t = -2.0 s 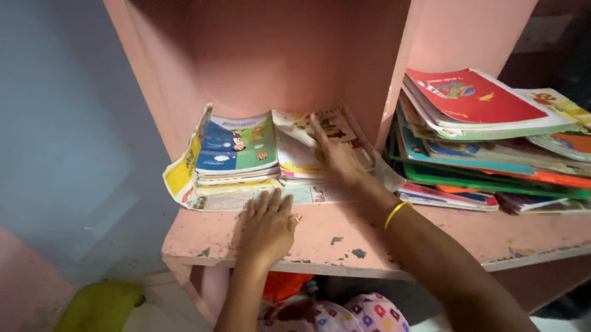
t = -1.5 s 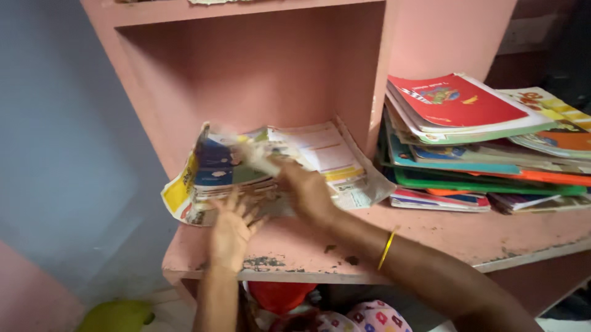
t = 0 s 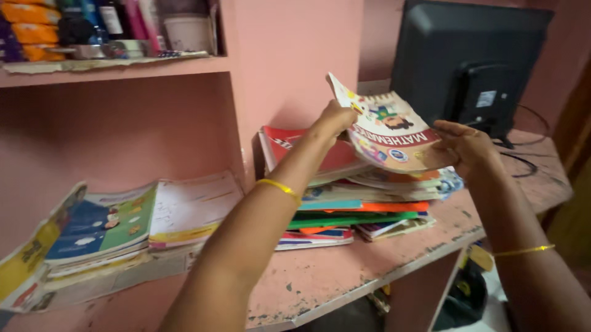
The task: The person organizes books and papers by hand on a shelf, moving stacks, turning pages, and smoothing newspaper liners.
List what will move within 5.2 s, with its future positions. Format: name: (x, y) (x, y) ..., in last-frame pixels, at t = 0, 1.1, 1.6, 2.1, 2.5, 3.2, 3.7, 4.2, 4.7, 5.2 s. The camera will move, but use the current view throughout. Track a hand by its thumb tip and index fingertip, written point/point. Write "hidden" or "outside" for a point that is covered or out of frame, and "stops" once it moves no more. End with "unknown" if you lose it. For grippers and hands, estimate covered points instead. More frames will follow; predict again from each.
Mathematics textbook: (392, 131) (357, 141) stops
blue and green cartoon book: (106, 221) (106, 221) (106, 221) (106, 221) (106, 221) (96, 217) (96, 215) (88, 213) (102, 199) (91, 162)
left hand: (354, 117)/(353, 108) (300, 161)/(304, 153) (149, 213)/(162, 198) (115, 254)/(112, 230) (138, 235)/(137, 209) (146, 233)/(149, 202) (144, 231)/(149, 202) (119, 221)/(137, 202) (96, 215)/(108, 193) (51, 197)/(65, 183)
right hand: (440, 140)/(434, 122) (424, 123)/(417, 118) (251, 185)/(244, 181) (188, 204)/(182, 191) (205, 211)/(207, 207) (208, 207)/(211, 202) (205, 209)/(207, 204) (210, 212)/(211, 210) (204, 211)/(207, 206) (193, 208)/(189, 188)

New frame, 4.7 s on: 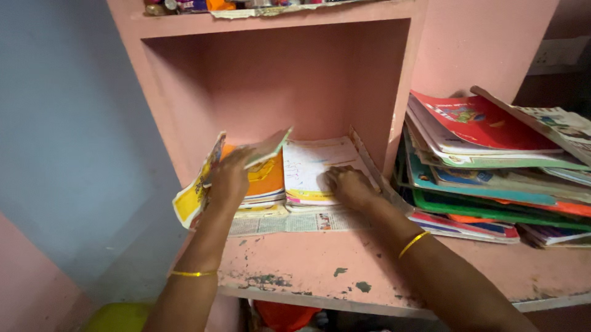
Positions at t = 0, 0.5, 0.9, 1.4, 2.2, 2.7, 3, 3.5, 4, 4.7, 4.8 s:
blue and green cartoon book: (254, 154) (266, 117) (259, 123) outside (487, 128) stops
white workbook with yellow edge: (321, 168) (321, 168) (321, 168) (321, 168) (321, 168) (321, 168) (321, 168) (321, 168) (335, 171) (341, 168) (343, 168)
left hand: (241, 168)/(252, 150) (225, 147)/(231, 135) (210, 198)/(203, 159) (406, 225)/(397, 178) (399, 286)/(397, 256) (400, 285)/(397, 257) (405, 279)/(402, 251) (335, 253)/(349, 237) (302, 203)/(297, 195) (304, 170)/(302, 170) (300, 164)/(298, 165)
right hand: (329, 181)/(329, 176) (324, 176)/(320, 155) (302, 222)/(281, 173) outside (440, 107)/(440, 103) (456, 90)/(467, 97) (493, 148)/(468, 131) (383, 212)/(376, 203) (383, 232)/(377, 231) (384, 227)/(377, 228) (386, 229)/(378, 223)

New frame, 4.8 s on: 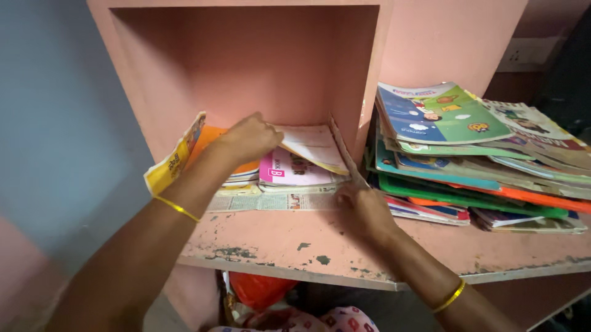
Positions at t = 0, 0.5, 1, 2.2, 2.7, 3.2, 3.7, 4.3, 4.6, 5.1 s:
white workbook with yellow edge: (312, 148) (285, 186) (362, 212) (507, 103) stops
pink Draw and Color book: (294, 168) (294, 168) (294, 168) (294, 168) (294, 168) (294, 168) (288, 146) (289, 145) (291, 144) (289, 135)
left hand: (270, 142)/(269, 143) (254, 211)/(258, 204) (340, 291)/(343, 301) (387, 175)/(407, 139) (270, 194)/(270, 169) (257, 213)/(256, 194) stops
right hand: (346, 204)/(339, 199) (338, 204)/(305, 207) (432, 257)/(414, 242) outside/(567, 149) (404, 184)/(397, 163) (287, 168)/(283, 157) (280, 179)/(276, 162) (302, 160)/(292, 140) (301, 150)/(293, 131) (297, 147)/(291, 134)

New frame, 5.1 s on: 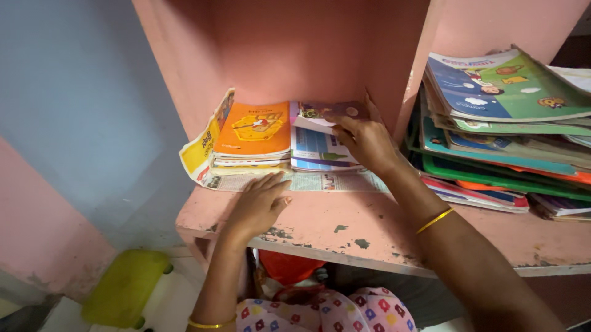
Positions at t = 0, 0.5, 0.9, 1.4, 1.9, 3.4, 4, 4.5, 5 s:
pink Draw and Color book: (331, 118) (333, 135) (325, 115) (275, 158) (249, 130) (486, 80) (506, 87) stops
left hand: (288, 201)/(287, 180) (288, 200)/(287, 181) (289, 201)/(287, 181) (209, 154)/(236, 143) (218, 159)/(221, 143) (450, 183)/(446, 144) (392, 191)/(394, 152) (248, 190)/(244, 164) (247, 193)/(246, 175)
right hand: (333, 131)/(328, 117) (322, 178)/(311, 151) (343, 128)/(343, 125) (289, 188)/(277, 181) (283, 208)/(279, 187) (550, 94)/(549, 87) outside (400, 185)/(393, 154) (294, 140)/(290, 123)

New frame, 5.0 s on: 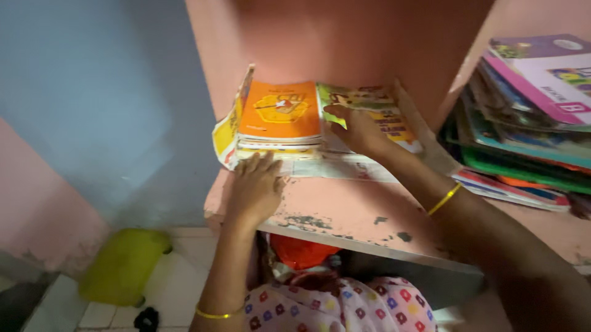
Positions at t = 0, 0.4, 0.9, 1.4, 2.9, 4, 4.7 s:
orange notebook: (281, 109) (281, 109) (281, 109) (283, 111) (330, 120) outside outside
left hand: (281, 181)/(278, 162) (283, 182)/(279, 162) (284, 184)/(280, 163) (285, 183)/(281, 162) (285, 168)/(292, 146) outside outside
right hand: (332, 126)/(327, 108) (302, 128)/(303, 119) (327, 130)/(319, 115) (323, 137)/(319, 131) (425, 130)/(408, 118) outside outside

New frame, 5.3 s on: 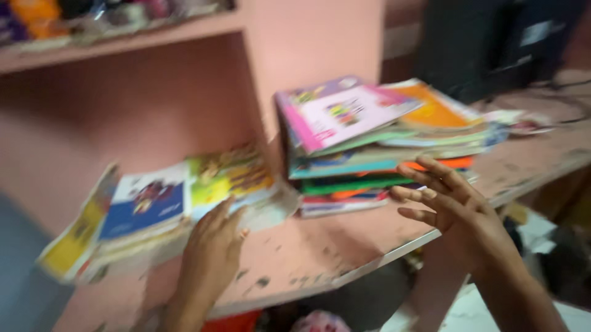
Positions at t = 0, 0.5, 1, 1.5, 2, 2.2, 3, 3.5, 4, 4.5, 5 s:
pink Draw and Color book: (344, 111) (344, 111) (344, 111) (344, 111) (344, 111) (344, 111) (344, 111) (344, 111) (322, 115) (337, 64) (323, 110)
green-yellow Rhymes and Stories book: (231, 178) (231, 178) (210, 186) (205, 193) (179, 163) (167, 241) (207, 246) (516, 142) (545, 145) (420, 99) (416, 111)
left hand: (242, 233)/(241, 206) (179, 270)/(174, 251) (178, 274)/(171, 254) (181, 269)/(173, 251) (156, 253)/(159, 236) (99, 272)/(134, 248) (151, 329)/(141, 262) (331, 199)/(334, 161) (342, 138)/(352, 119) (321, 73)/(322, 69) (354, 132)/(348, 127)
right hand: (432, 190)/(417, 160) (227, 219)/(223, 208) (211, 230)/(206, 199) (209, 239)/(208, 218) (201, 169)/(196, 153) (199, 260)/(190, 257) outside/(301, 283) (581, 241)/outside outside (442, 116)/(444, 109) (444, 132)/(431, 131)

